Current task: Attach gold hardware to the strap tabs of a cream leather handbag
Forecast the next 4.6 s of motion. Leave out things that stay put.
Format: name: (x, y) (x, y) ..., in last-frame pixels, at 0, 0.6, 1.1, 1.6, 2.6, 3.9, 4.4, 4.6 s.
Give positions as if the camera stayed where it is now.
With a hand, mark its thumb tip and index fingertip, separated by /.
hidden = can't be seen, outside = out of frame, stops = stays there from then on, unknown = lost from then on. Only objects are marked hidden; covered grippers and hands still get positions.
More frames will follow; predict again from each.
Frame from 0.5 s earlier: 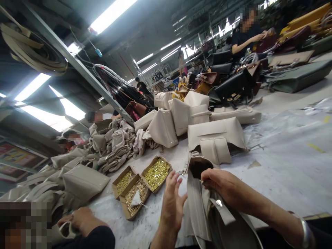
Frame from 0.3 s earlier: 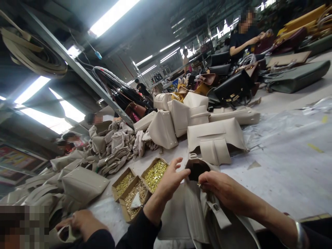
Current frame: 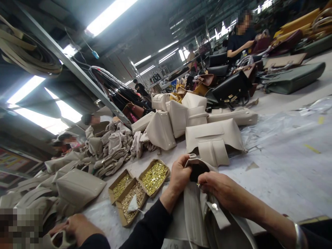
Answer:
cream leather handbag: (212, 216) (210, 213) (211, 218) (216, 229) (213, 225) (215, 217) stops
left hand: (192, 170)/(196, 159) (199, 166)/(200, 161) (201, 168)/(203, 160) (194, 159)/(198, 161) (194, 167)/(199, 173) (198, 169)/(202, 174) stops
right hand: (203, 184)/(201, 189) (208, 179)/(205, 184) (210, 179)/(206, 179) (189, 206)/(188, 203) (202, 180)/(200, 182) (207, 179)/(204, 180) stops

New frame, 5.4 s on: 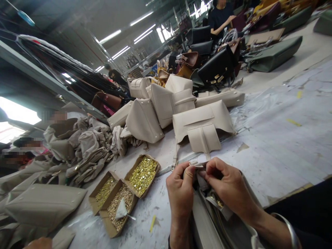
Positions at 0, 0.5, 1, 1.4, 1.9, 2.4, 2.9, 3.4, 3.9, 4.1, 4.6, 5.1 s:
cream leather handbag: (219, 218) (220, 223) (223, 227) (224, 227) (227, 224) (226, 220) (225, 219) (224, 219) (225, 219) (225, 219) (226, 220) (228, 222)
left hand: (192, 166)/(193, 166) (199, 176)/(195, 167) (195, 174)/(195, 166) (194, 174)/(194, 166) (192, 173)/(193, 167) (192, 172)/(193, 169) (189, 173)/(191, 170) (188, 173)/(188, 169) (190, 172)/(188, 168) (191, 172)/(188, 169) (191, 172)/(189, 168) (188, 171)/(185, 163)
right hand: (204, 172)/(210, 179) (205, 172)/(207, 176) (203, 166)/(194, 165) (196, 164)/(194, 166) (201, 167)/(194, 165) (195, 162)/(195, 167) (195, 163)/(193, 167) (194, 166)/(192, 167) (200, 173)/(192, 167) (202, 174)/(192, 167) (199, 173)/(193, 167) (196, 167)/(192, 168)

